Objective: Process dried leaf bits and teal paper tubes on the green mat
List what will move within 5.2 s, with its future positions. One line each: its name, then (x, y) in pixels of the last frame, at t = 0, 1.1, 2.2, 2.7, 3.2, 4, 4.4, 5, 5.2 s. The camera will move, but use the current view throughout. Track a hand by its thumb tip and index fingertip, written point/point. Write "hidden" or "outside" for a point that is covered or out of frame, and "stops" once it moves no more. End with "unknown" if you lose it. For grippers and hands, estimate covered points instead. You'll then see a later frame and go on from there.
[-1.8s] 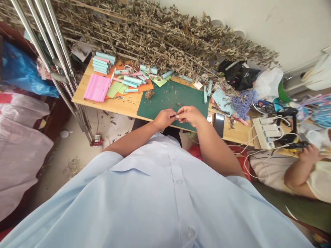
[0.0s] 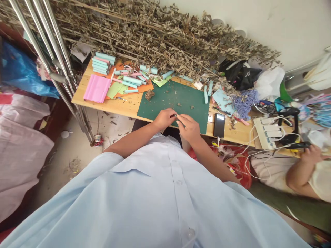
left hand: (175, 117)/(177, 118) (175, 117)/(177, 118) (175, 117)/(176, 120) (179, 117)/(180, 113) (174, 103)/(173, 106) (178, 112)/(176, 111) stops
right hand: (179, 121)/(175, 116) (179, 118)/(175, 119) (180, 118)/(175, 116) (184, 119)/(180, 116) (189, 117)/(186, 115) (190, 118)/(185, 118) (188, 119)/(186, 119) (186, 118)/(184, 120) (175, 118)/(174, 113)

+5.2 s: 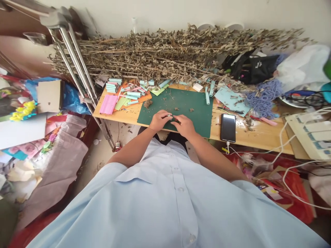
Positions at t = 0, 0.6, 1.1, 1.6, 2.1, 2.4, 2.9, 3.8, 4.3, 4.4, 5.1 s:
teal paper tube: (170, 117) (170, 118) (171, 119) (171, 119) (170, 119) (170, 119) (172, 126) stops
small clump of dried leaf bits: (176, 109) (176, 109) (176, 109) (176, 109) (176, 109) (176, 109) (176, 112) (176, 113) (176, 113) (176, 113) (186, 116)
left hand: (172, 117)/(172, 116) (173, 120)/(174, 118) (173, 119)/(174, 119) (173, 119)/(174, 119) (173, 119)/(173, 118) (173, 120)/(173, 119) (170, 116)/(171, 114) (175, 113)/(176, 111) (178, 112)/(176, 111) (178, 111)/(176, 111) (175, 111)/(180, 106)
right hand: (173, 122)/(171, 118) (172, 120)/(171, 122) (172, 120)/(172, 123) (172, 120)/(172, 124) (179, 110)/(179, 109) (177, 110)/(176, 109) (177, 112)/(177, 111) (177, 113)/(176, 113) (176, 112)/(177, 113) (176, 111)/(177, 112) (184, 114)/(187, 115)

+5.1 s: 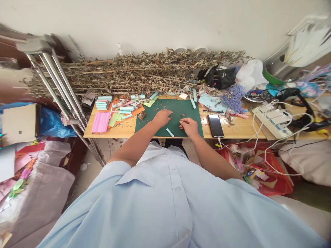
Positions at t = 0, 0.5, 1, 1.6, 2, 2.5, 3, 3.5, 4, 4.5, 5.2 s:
teal paper tube: (170, 132) (173, 134) (167, 126) stops
small clump of dried leaf bits: (180, 122) (180, 123) (180, 123) (172, 124) (168, 124) (167, 125) hidden hidden hidden hidden hidden
left hand: (169, 119)/(172, 114) (170, 135)/(174, 135) (169, 128)/(171, 126) (169, 127)/(170, 126) stops
right hand: (179, 120)/(181, 121) (179, 122)/(180, 122) (179, 123)/(181, 123) (173, 124)/(173, 123) (171, 124)/(170, 126) (171, 124)/(169, 126) (172, 125)/(167, 124) (172, 125)/(167, 121) (173, 126)/(171, 126) (172, 126)/(168, 124) (172, 126)/(171, 127)

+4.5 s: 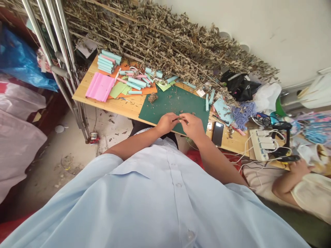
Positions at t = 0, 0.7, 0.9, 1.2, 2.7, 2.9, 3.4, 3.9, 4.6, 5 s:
right hand: (182, 120)/(178, 117) (182, 120)/(180, 121) (182, 121)/(179, 121) (182, 120)/(180, 120) (182, 122)/(180, 118) (182, 120)/(180, 117) (181, 120)/(178, 121) (181, 122)/(179, 119) (182, 122)/(178, 112) (185, 119)/(183, 111)

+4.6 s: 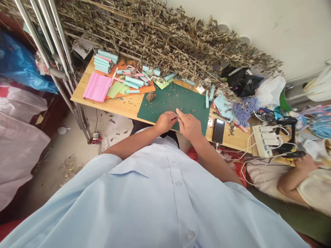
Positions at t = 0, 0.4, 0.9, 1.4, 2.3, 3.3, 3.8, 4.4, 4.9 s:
right hand: (180, 120)/(176, 110) (184, 117)/(182, 109) (180, 120)/(175, 112) (179, 119)/(178, 109) (179, 119)/(181, 111) (178, 120)/(177, 120) (179, 120)/(178, 119) (184, 112)/(182, 109) (180, 109)/(179, 110)

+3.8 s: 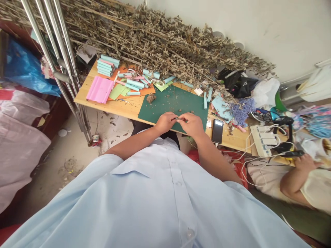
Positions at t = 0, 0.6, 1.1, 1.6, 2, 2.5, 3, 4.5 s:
right hand: (179, 120)/(178, 119) (183, 112)/(181, 110) (179, 110)/(178, 111) (180, 116)/(179, 116) (179, 119)/(177, 120) (178, 118)/(178, 121) (179, 120)/(179, 120) (180, 119)/(176, 121)

